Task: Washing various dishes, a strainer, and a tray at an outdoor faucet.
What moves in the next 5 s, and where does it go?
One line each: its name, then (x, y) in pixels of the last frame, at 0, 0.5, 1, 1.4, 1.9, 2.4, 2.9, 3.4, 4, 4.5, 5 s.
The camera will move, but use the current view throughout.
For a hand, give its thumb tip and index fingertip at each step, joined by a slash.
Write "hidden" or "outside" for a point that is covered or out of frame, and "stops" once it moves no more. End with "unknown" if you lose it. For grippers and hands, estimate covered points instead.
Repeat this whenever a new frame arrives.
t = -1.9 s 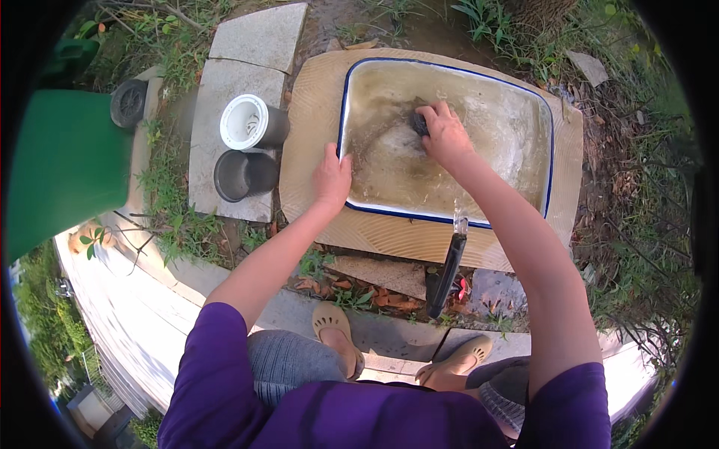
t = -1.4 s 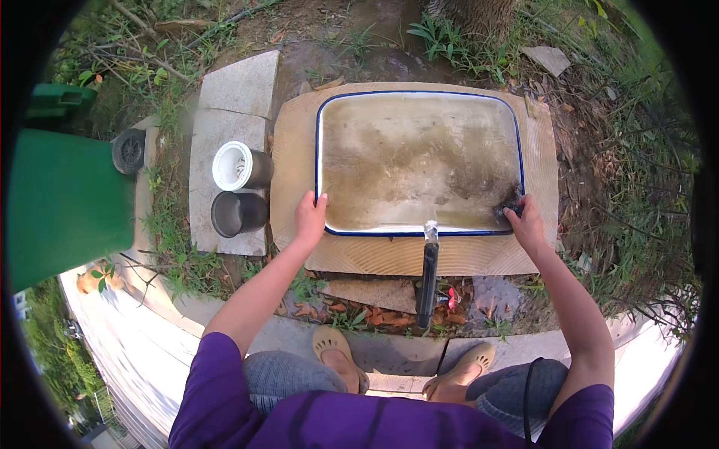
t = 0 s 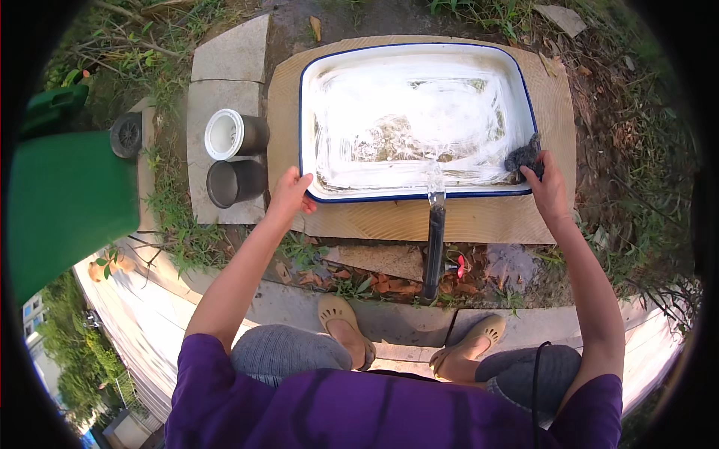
white enamel tray with blue rim: (417, 120) (422, 139) (423, 138) (422, 139) (425, 140) (426, 139) (427, 136) (422, 137) (427, 138) (424, 137) (430, 140)
steel wool scrubber: (525, 159) (410, 179) (398, 170) (440, 160) (517, 129) (492, 87) (325, 93) (484, 69) (495, 74) (504, 79) (485, 174)
left hand: (312, 174)/(309, 183) (325, 170)/(317, 174) (328, 170)/(319, 164) (329, 171)/(320, 165) (329, 170)/(319, 164) (330, 171)/(319, 164) (335, 175)/(323, 168) (332, 173)/(321, 165) (325, 170)/(314, 164) (326, 170)/(316, 163) (327, 163)/(316, 154)
right hand: (526, 170)/(538, 163) (424, 197)/(419, 184) (412, 186)/(407, 168) (442, 179)/(436, 159) (507, 127)/(515, 113) (482, 97)/(483, 85) (347, 100)/(335, 96) (490, 77)/(482, 70) (511, 92)/(512, 94) (513, 92)/(512, 89) (489, 176)/(492, 163)

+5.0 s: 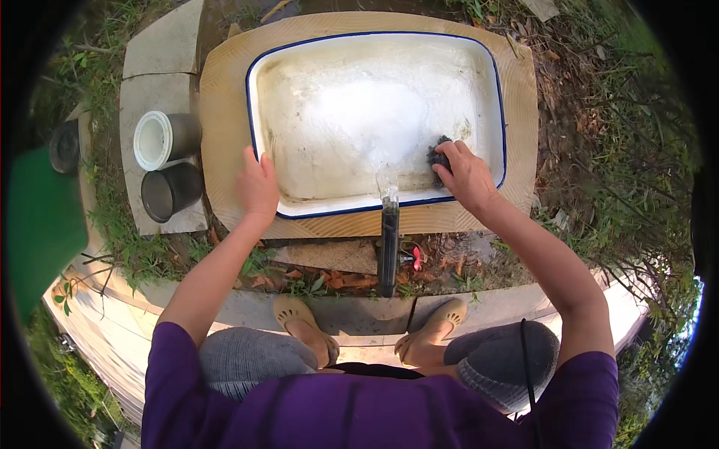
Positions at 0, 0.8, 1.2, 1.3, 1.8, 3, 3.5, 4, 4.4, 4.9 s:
white enamel tray with blue rim: (377, 122) (376, 119) (371, 111) (368, 113) (362, 111) (360, 114) (365, 127) (368, 125) (376, 124) (377, 121)
steel wool scrubber: (440, 158) (412, 53) (282, 65) (274, 79) (274, 101) (278, 131) (392, 182) (334, 191) (480, 159) (458, 170)
left hand: (265, 155)/(252, 146) (270, 154)/(258, 145) (277, 154)/(264, 145) (276, 155)/(264, 145) (270, 149)/(266, 139) (269, 144)/(269, 144) (266, 141)/(265, 144) stops
right hand: (445, 161)/(448, 147) (413, 62)/(410, 48) (294, 72)/(282, 65) (290, 81)/(277, 77) (288, 114)/(280, 109) (292, 146)/(284, 136) (396, 181)/(386, 185) (353, 192)/(339, 192) (489, 157)/(481, 148) (467, 180)/(460, 172)

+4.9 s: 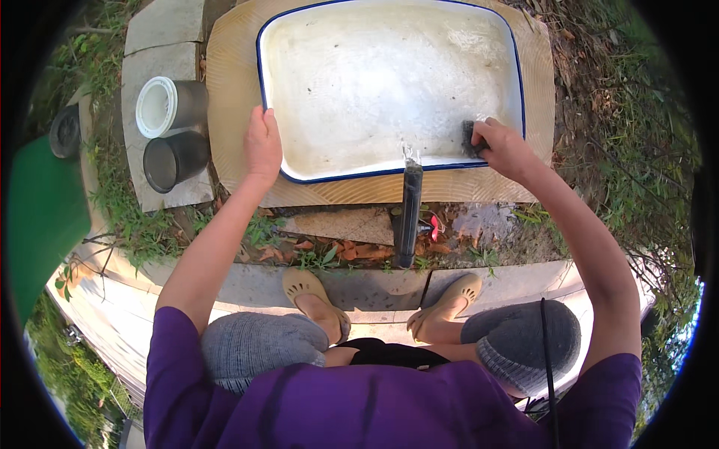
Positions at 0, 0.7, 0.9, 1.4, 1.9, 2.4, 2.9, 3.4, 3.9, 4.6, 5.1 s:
white enamel tray with blue rim: (390, 88) (388, 82) (390, 81) (385, 43) (392, 55) (403, 88) (395, 84) (394, 87) (394, 87) (403, 90) (404, 78)
steel wool scrubber: (474, 138) (508, 100) (513, 100) (547, 50) (533, 82) (494, 104) (474, 32) (353, 33) (321, 163) (516, 115) (532, 107)
left hand: (268, 112)/(268, 113) (278, 127)/(268, 121) (275, 122)/(261, 108) (213, 55)/(208, 62) (253, 90)/(251, 80) (291, 123)/(276, 110) (289, 115)/(268, 102) (296, 118)/(277, 105) (285, 102)/(282, 89) (314, 152)/(299, 124) (307, 181)/(316, 173)
right hand: (482, 148)/(476, 140) (510, 116)/(512, 104) (515, 111)/(520, 99) (556, 69)/(554, 56) (531, 88)/(535, 76) (486, 103)/(490, 93) (472, 37)/(471, 31) (364, 32)/(360, 28) (332, 165)/(320, 159) (518, 130)/(518, 106) (538, 108)/(539, 112)

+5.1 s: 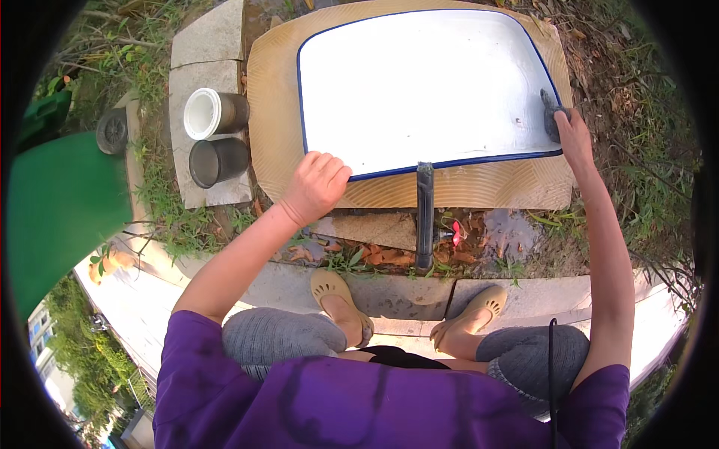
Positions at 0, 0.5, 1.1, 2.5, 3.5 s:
white enamel tray with blue rim: (429, 92) (447, 82) (495, 52) (431, 113) (423, 102)
steel wool scrubber: (553, 118) (577, 94) (600, 109) (477, 41) (365, 177)
left hand: (342, 183)/(350, 175) (393, 170)/(391, 164) (413, 107)/(394, 107) (367, 168)/(384, 177) (339, 150)/(376, 160)
right hand: (557, 117)/(560, 122) (589, 89)/(590, 85) (600, 109)/(588, 99) (486, 62)/(485, 43) (406, 177)/(397, 187)

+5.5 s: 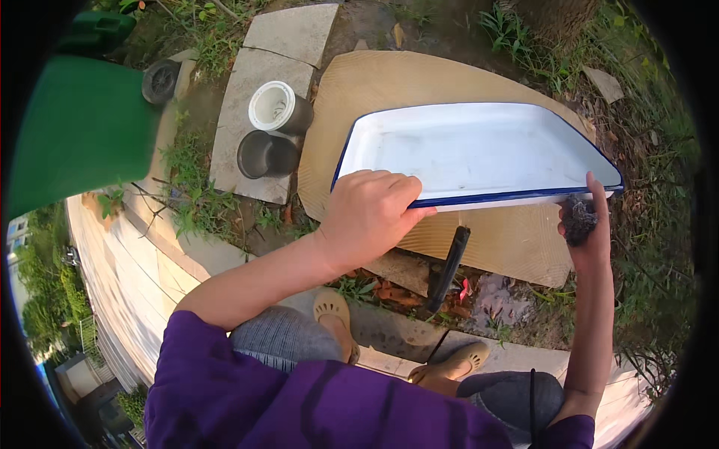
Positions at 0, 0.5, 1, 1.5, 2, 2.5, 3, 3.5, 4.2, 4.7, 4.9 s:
white enamel tray with blue rim: (472, 157) (480, 152) (480, 161) (495, 155) (485, 154) (448, 147) (457, 149) (457, 148) (464, 146) (563, 60) (556, 4)
steel wool scrubber: (577, 219) (459, 204) (521, 191) (540, 198) stops
textured pot with white strainer insert: (279, 109) (279, 109) (279, 109) (279, 109) (279, 109) (279, 109) (284, 108) (272, 69) (366, 90) (309, 83) (313, 91)
left hand: (426, 213)/(402, 205) (409, 176)/(379, 171) (402, 176)/(375, 172) (388, 173)/(363, 171) (401, 189)/(375, 184) (410, 225)/(399, 211) (251, 105)/(236, 104) (255, 87)/(268, 84) (345, 96)/(360, 96) (297, 96)/(314, 90) (307, 103)/(316, 100)
right hand: (593, 176)/(573, 182) (464, 201)/(459, 192) (517, 207)/(520, 198) (452, 299)/(454, 278) (454, 282)/(455, 281) (513, 199)/(498, 208) (505, 212)/(502, 215) (502, 212)/(498, 216) (512, 203)/(505, 202) (618, 124)/(625, 112) (628, 63)/(627, 58)

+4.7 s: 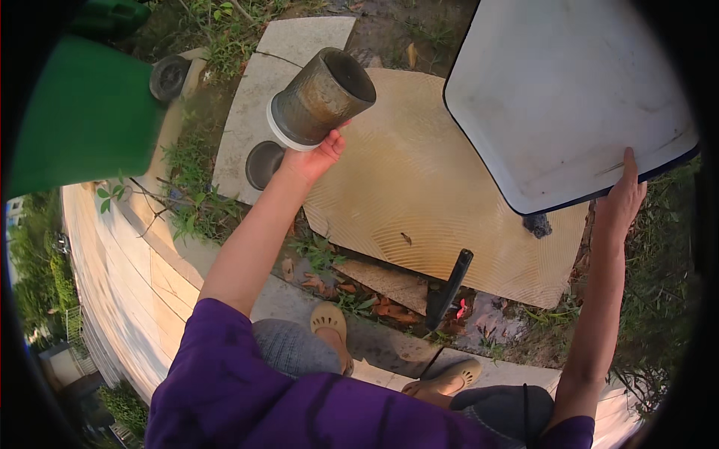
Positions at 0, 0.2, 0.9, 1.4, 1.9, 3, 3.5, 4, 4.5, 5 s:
white enamel tray with blue rim: (567, 95) (569, 45) (441, 131) (458, 138) (480, 144) (472, 153) (462, 194) (412, 184) (384, 184) (474, 189)
textured pot with white strainer insert: (320, 99) (324, 108) (416, 103) (409, 118) (410, 115) (551, 159) (547, 196) (516, 178) (464, 170) (466, 265)
dark diamond-textured pot: (264, 165) (264, 165) (264, 165) (277, 166) (337, 115) (474, 146) (462, 192) (397, 182) (342, 205) (331, 316)
red faucet valve handle: (462, 309) (462, 309) (462, 309) (462, 309) (462, 309) (462, 309) (462, 309) (459, 308) (474, 319) hidden
left hand: (310, 112)/(326, 108) (319, 120)/(328, 117) (392, 90)/(373, 84) (263, 164)/(254, 165) (335, 132)/(340, 135) (416, 136)/(445, 114) (379, 159)/(378, 155) (312, 182)/(313, 171) (257, 214)/(261, 203) (217, 290)/(233, 256)
right hand: (614, 157)/(622, 146) (629, 105)/(629, 98) (516, 151)/(512, 148) (531, 163)/(529, 159) (544, 179)/(543, 174) (550, 193)/(542, 178) (555, 216)/(545, 203) (465, 305)/(468, 301) (477, 309)/(471, 307) (581, 354)/(574, 358)

